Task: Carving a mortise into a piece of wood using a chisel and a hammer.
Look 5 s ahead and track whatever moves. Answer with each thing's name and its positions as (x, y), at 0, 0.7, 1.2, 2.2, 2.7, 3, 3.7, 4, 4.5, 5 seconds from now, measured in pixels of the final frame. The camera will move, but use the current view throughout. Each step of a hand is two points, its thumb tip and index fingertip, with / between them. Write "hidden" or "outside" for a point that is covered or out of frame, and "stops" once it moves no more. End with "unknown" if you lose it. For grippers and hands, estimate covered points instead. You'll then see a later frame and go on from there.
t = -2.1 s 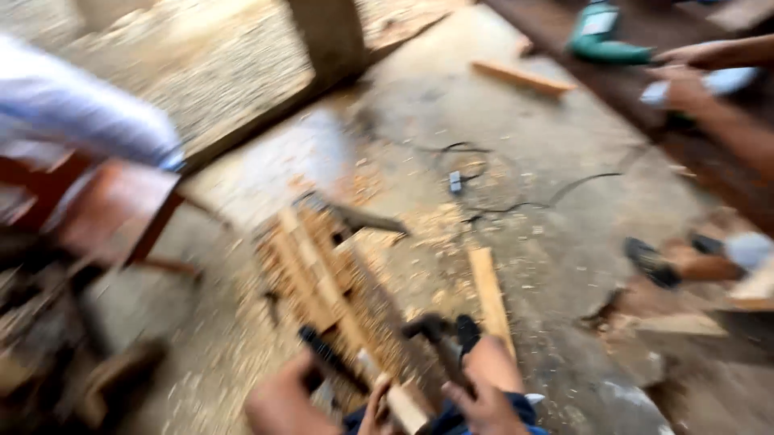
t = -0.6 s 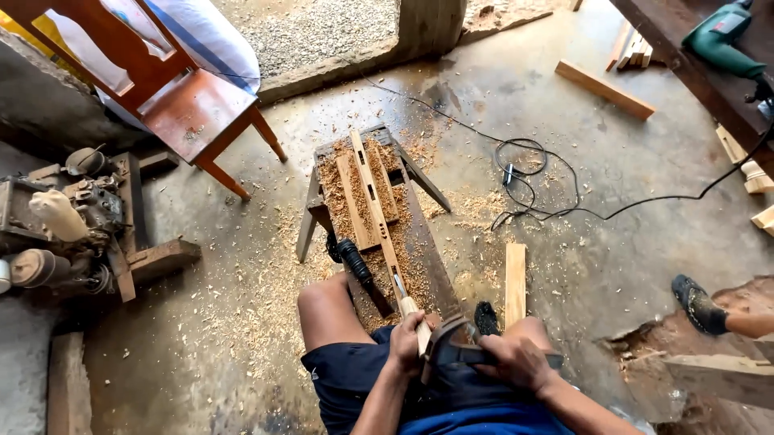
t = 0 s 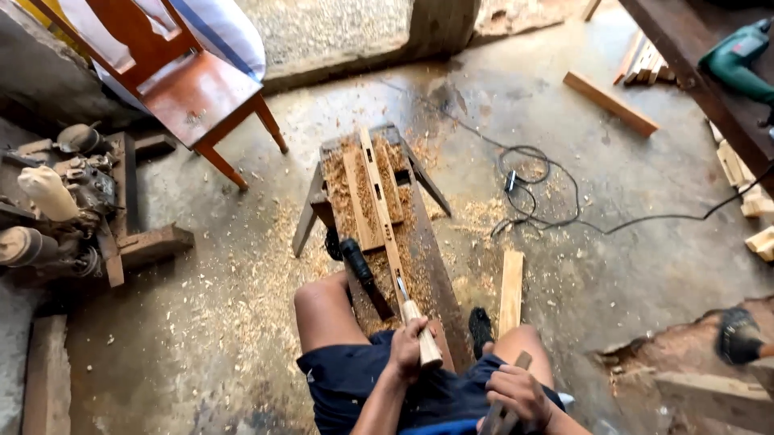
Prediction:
claw hammer: (503, 405) (540, 359) (547, 349) (507, 303) (464, 274) (501, 305) (517, 304) (530, 298) (546, 329) (560, 342)
chisel with pale wooden handle: (416, 321) (384, 250) (381, 246) (398, 257) (395, 282) (390, 273) (390, 268) (378, 244) (361, 229) (348, 223)
left hand: (423, 316)/(431, 328) (403, 243)/(379, 226) (401, 239)/(395, 237) (417, 251)/(413, 244) (414, 271)/(400, 260) (410, 264)/(404, 265) (410, 262)/(397, 258) (398, 243)/(394, 250) (379, 219)/(375, 224) (367, 215)/(362, 217)
right hand: (479, 397)/(483, 377) (530, 373)/(544, 371) (534, 360)/(547, 361) (496, 317)/(510, 322) (454, 293)/(462, 286) (491, 317)/(493, 334) (510, 304)/(512, 328) (527, 302)/(524, 327) (544, 336)/(536, 360) (556, 353)/(554, 377)

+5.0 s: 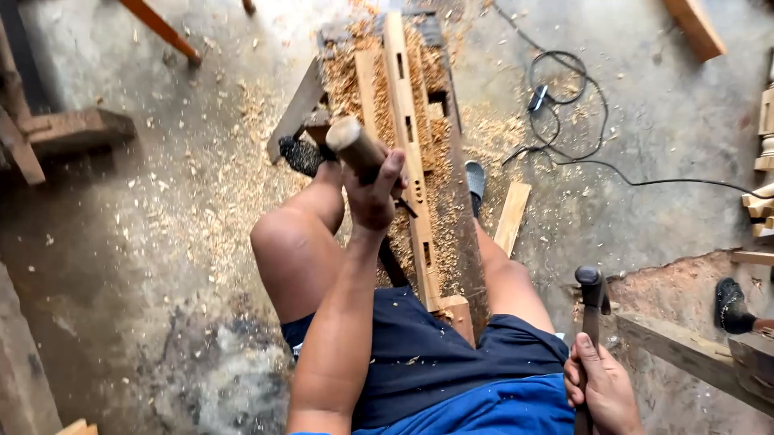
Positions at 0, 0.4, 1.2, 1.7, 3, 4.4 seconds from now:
claw hammer: (590, 326) (570, 327) (552, 327) (544, 335) (545, 335) (550, 312)
chisel with pale wooden handle: (365, 160) (368, 157) (381, 151) (397, 151) (430, 173) (433, 247)
left hand: (397, 153)/(387, 152) (402, 155)/(397, 157) (414, 155)/(408, 157) (421, 159)/(412, 154) (445, 184)/(436, 183) (449, 212)/(439, 192)
right hand: (584, 338)/(572, 357) (566, 339)/(558, 357) (547, 339)/(540, 354) (539, 337)/(533, 356) (539, 332)/(532, 348) (544, 314)/(532, 325)

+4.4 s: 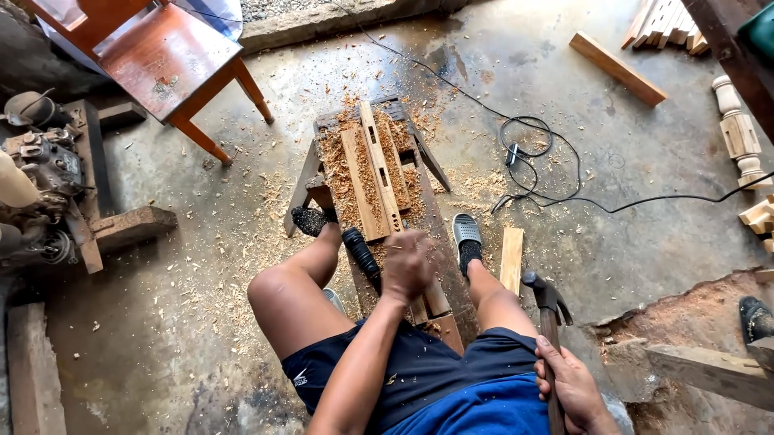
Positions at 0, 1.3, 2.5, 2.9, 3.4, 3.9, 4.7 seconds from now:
claw hammer: (550, 338) (533, 328) (520, 323) (519, 324) (517, 322) (490, 260) (503, 271)
chisel with pale wooden handle: (426, 283) (452, 287) stops
chisel with black handle: (365, 261) (405, 224) (422, 226) (423, 226) (426, 227) (429, 240) (417, 261)
left hand: (440, 255)/(428, 239) (430, 219)/(418, 214) (447, 224)/(430, 216) (448, 223)/(430, 214) (450, 226)/(432, 217) (449, 236)/(432, 225) (440, 258)/(428, 240)
right hand: (545, 341)/(537, 355) (525, 329)/(521, 344) (509, 322)/(509, 340) (507, 323)/(507, 342) (506, 322)/(506, 339) (485, 263)/(489, 270) (483, 294)/(494, 285)

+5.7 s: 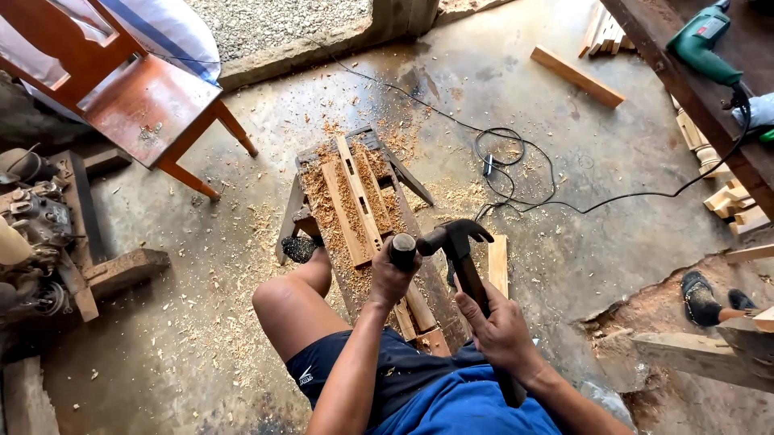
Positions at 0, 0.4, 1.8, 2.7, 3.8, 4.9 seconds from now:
claw hammer: (472, 285) (479, 271) (454, 284) (439, 294) (464, 302) (545, 314)
chisel with black handle: (402, 256) (404, 258) (395, 270) (392, 286) (373, 229) (395, 291)
left hand: (420, 254)/(411, 248) (425, 254)/(412, 250) (416, 262)/(405, 247) (412, 278)/(404, 262) (392, 228)/(386, 231) (415, 278)/(402, 271)
right hand: (459, 296)/(455, 288) (463, 282)/(460, 283) (442, 295)/(449, 285) (439, 314)/(454, 307) (453, 318)/(459, 280) (482, 313)/(493, 312)

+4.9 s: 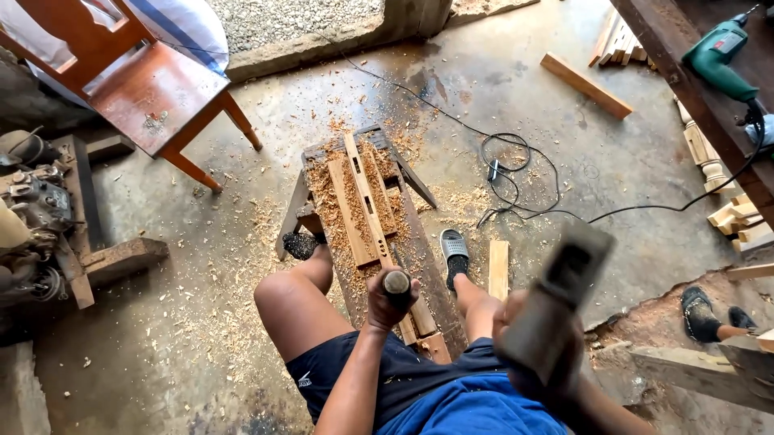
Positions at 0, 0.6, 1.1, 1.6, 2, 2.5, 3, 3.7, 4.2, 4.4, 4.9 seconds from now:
claw hammer: (550, 320) (482, 332) (516, 312) (513, 313) (496, 320) (450, 315) (455, 303) (468, 294) (487, 300) (510, 304) (531, 322)
chisel with black handle: (397, 291) (398, 297) (359, 241) (361, 282) (376, 292) (386, 291) (395, 291) (395, 285) (387, 272) (392, 264) (370, 262)
left hand: (417, 279)/(404, 272) (419, 293)/(408, 280) (377, 224)/(368, 218) (393, 269)/(387, 266) (408, 284)/(399, 279) (411, 287)/(401, 277) (424, 283)/(414, 273) (420, 274)/(412, 270) (417, 257)/(399, 258) (407, 244)/(398, 247) (393, 252)/(390, 257)
right hand: (486, 317)/(497, 316) (440, 318)/(454, 286) (510, 329)/(509, 346) (513, 331)/(508, 350) (495, 337)/(493, 357) (449, 324)/(459, 296) (454, 307)/(475, 324) (461, 322)/(474, 321) (483, 322)/(486, 338) (502, 322)/(501, 330) (520, 333)/(520, 350)

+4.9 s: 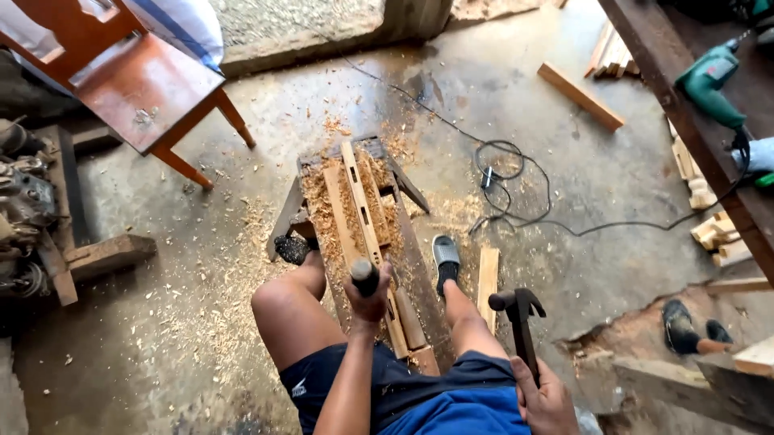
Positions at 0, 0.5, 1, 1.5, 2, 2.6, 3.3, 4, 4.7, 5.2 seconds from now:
claw hammer: (525, 346) (490, 320) (458, 345) (472, 326) (531, 343) (524, 350) (519, 344) (496, 295) (431, 248) (433, 257)
chisel with pale wooden handle: (408, 317) (408, 317) (408, 317) (408, 317) (408, 317) (415, 330) (384, 261) (397, 260) (385, 250) (377, 256)
chisel with black handle: (365, 280) (390, 303) (400, 318) (369, 236) (349, 297) stops
left hand: (388, 267)/(385, 272) (410, 287)/(400, 290) (423, 312)/(413, 305) (389, 227)/(382, 236) (356, 275)/(329, 281) (422, 326)/(434, 308) (395, 260)/(386, 244) (413, 253)/(403, 247) (400, 248)/(391, 244) (395, 258)/(387, 258)
right hand: (514, 357)/(513, 373) (485, 345)/(483, 346) (459, 373)/(466, 356) (463, 352)/(470, 312) (522, 356)/(527, 377) (516, 364)/(514, 380) (512, 365)/(515, 376) (484, 314)/(486, 321) (420, 248)/(434, 254) (415, 258)/(435, 264)

